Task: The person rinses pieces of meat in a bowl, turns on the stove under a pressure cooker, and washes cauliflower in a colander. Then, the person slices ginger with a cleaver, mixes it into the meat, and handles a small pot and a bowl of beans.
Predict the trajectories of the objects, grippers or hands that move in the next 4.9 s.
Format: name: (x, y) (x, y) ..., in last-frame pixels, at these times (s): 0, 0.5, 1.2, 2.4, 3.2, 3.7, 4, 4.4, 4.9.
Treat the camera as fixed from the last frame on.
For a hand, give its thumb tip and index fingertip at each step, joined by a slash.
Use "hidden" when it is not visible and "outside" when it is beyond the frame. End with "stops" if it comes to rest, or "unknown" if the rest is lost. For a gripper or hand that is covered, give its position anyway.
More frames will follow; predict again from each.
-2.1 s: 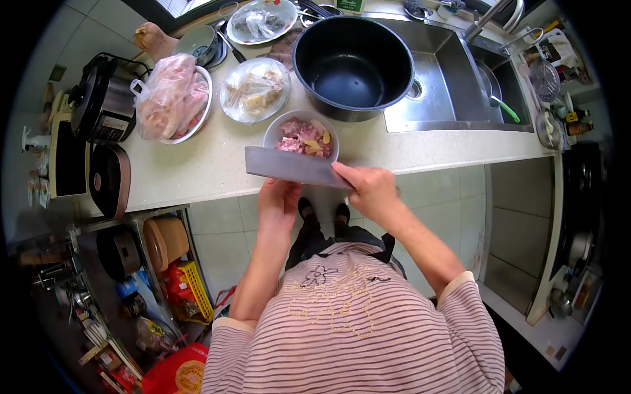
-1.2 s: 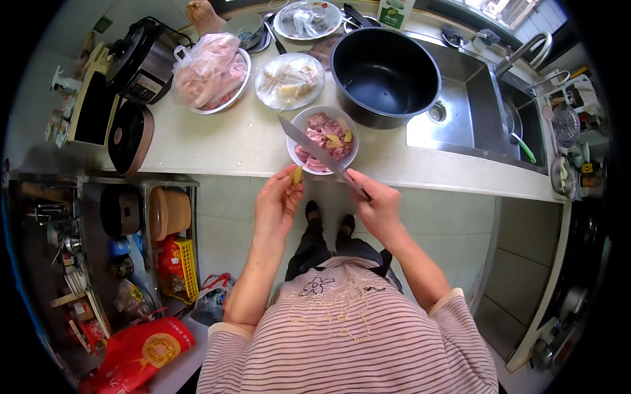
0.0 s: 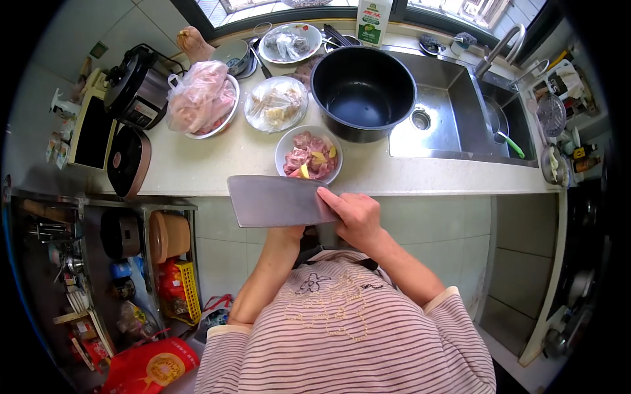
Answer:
steel cleaver: (282, 201) (293, 195) (260, 182) (23, 253) (21, 240) hidden hidden hidden hidden
piece of ginger: hidden hidden (265, 210) (83, 293) (66, 289) hidden hidden hidden hidden
left hand: (282, 184)/(295, 173) (289, 186)/(293, 179) (257, 210)/(262, 202) (84, 287)/(84, 287) (38, 244)/(34, 246) (52, 255)/(49, 255) (84, 252)/(84, 249) (158, 235)/(157, 224) (324, 175)/(331, 164)
right hand: (339, 210)/(324, 189) (343, 206)/(329, 188) (305, 208)/(294, 189) (23, 242)/(21, 245) (24, 238)/(22, 236) (38, 247)/(36, 246) (70, 261)/(68, 259) (210, 235)/(216, 227) (325, 182)/(341, 169)

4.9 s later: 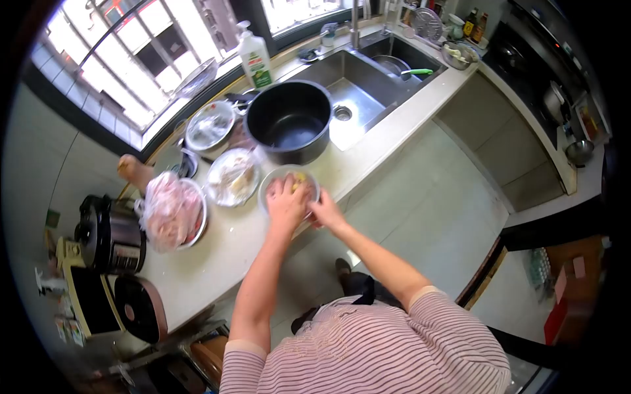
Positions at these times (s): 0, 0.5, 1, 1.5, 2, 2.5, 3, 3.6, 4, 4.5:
white floral bowl of meat pieces: (290, 193) (317, 192) (397, 131) (418, 95) (421, 86) (422, 75) (426, 72) (429, 73) (430, 80) (432, 73)
left hand: (302, 196)/(300, 184) (328, 193)/(327, 178) (378, 136)/(368, 125) (410, 103)/(402, 98) (411, 92)/(402, 87) (426, 86)/(420, 77) stops
right hand: (307, 202)/(312, 187) (337, 196)/(334, 181) (414, 139)/(409, 129) (429, 102)/(421, 98) (397, 39)/(394, 39) (382, 30)/(383, 31) (419, 65)/(415, 69) (423, 77)/(418, 79) (422, 84)/(420, 83) (424, 73)/(422, 76)

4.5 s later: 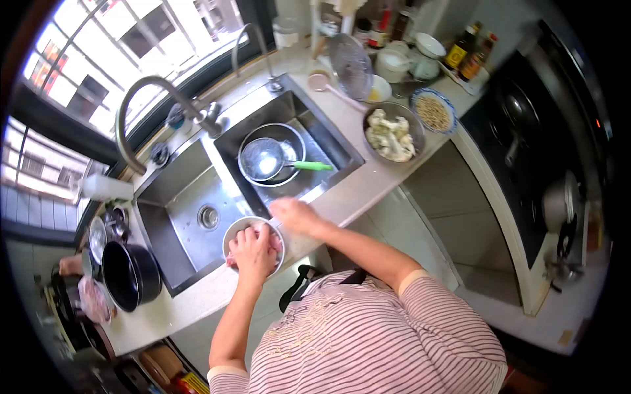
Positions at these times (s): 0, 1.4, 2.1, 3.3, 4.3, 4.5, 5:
small steel pot with green handle: (262, 159) (275, 149) (420, 140) (554, 129) (557, 108) (532, 89) (372, 120)
left hand: (269, 248)/(265, 228) (265, 236)/(257, 228) (276, 239)/(269, 232) (530, 145)/(532, 132) (528, 155)/(524, 138) (426, 157)/(413, 148) (274, 176)/(276, 178)
right hand: (275, 210)/(276, 211) (312, 179)/(313, 176) (463, 210)/(446, 189) (551, 156)/(551, 154) (565, 146)/(559, 135) (556, 149)/(544, 129) (432, 201)/(416, 170)

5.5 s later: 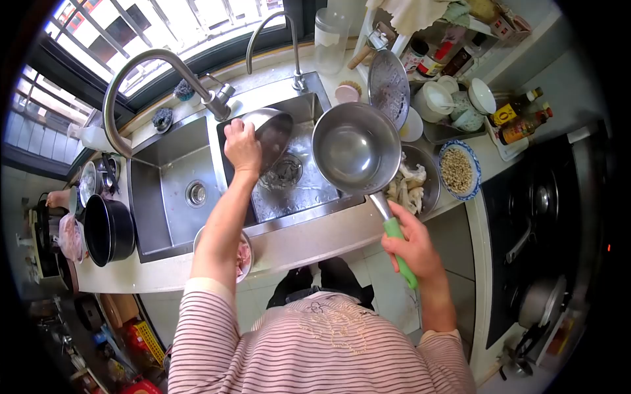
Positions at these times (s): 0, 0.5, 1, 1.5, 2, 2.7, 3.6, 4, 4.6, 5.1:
small steel pot with green handle: (356, 149) (312, 141) (279, 152) (278, 162) stops
round steel basin: (264, 138) (283, 163) (290, 164) stops
left hand: (248, 134)/(251, 131) (258, 174)/(255, 175) (219, 236)/(212, 219) (221, 252)/(215, 236) (229, 273)/(224, 244) (222, 267)/(211, 237) (224, 259)/(225, 240) (230, 246)/(226, 238) (226, 256)/(226, 236) (221, 265)/(216, 240)
right hand: (384, 242)/(384, 204) (343, 205)/(340, 181) (301, 187)/(304, 174) (267, 217)/(268, 200) (248, 244)/(247, 227) stops

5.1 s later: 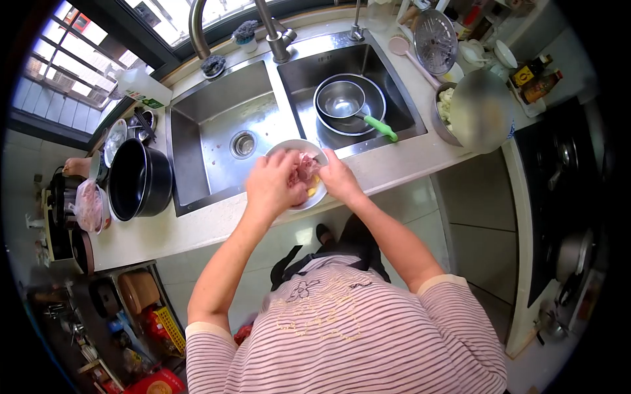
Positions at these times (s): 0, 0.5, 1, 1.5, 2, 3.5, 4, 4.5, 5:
white floral bowl of meat pieces: (296, 174) (295, 173) (292, 172) (290, 172) (294, 176) (296, 174) (287, 165) (255, 139) (237, 135)
small steel pot with green handle: (341, 99) (340, 98) (342, 99) (313, 101) (291, 130) (350, 99) stops
left hand: (298, 185)/(298, 151) (301, 167)/(299, 148) (307, 170)/(305, 146) (317, 166)/(294, 144) (313, 166)/(288, 150) (300, 179)/(299, 149) (307, 154)/(293, 143) (269, 124)/(263, 116) (237, 125)/(237, 118)
right hand: (323, 167)/(321, 153) (367, 126)/(373, 121) (372, 127)/(367, 118) (395, 148)/(373, 116) (387, 168)/(355, 141) (319, 178)/(318, 150) (315, 168)/(306, 141) (272, 141)/(276, 111) (244, 139)/(245, 107)

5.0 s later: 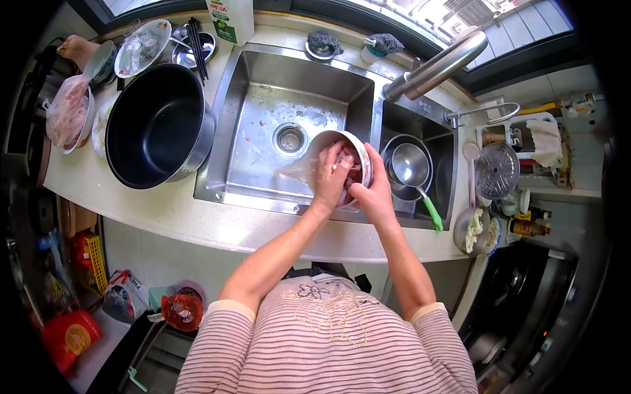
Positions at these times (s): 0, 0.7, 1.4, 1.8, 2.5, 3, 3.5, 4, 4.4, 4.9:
white floral bowl of meat pieces: (341, 168) (335, 160) (327, 169) (334, 174) (375, 225) (427, 258) (491, 297) (491, 296) (426, 254) (411, 247)
left hand: (348, 158)/(344, 144) (334, 149)/(339, 135) (326, 160)/(334, 147) (332, 165)/(340, 153) (380, 237)/(398, 212) (428, 262)/(441, 247) (498, 315)/(483, 311) (487, 315)/(482, 303) (414, 245)/(417, 232) (400, 252)/(396, 227)
right hand: (355, 186)/(368, 147) (344, 184)/(355, 137) (336, 194)/(346, 147) (343, 198)/(353, 153) (394, 242)/(396, 211) (441, 276)/(447, 238) (481, 325)/(495, 279) (483, 315)/(497, 270) (435, 269)/(439, 238) (426, 257)/(426, 232)

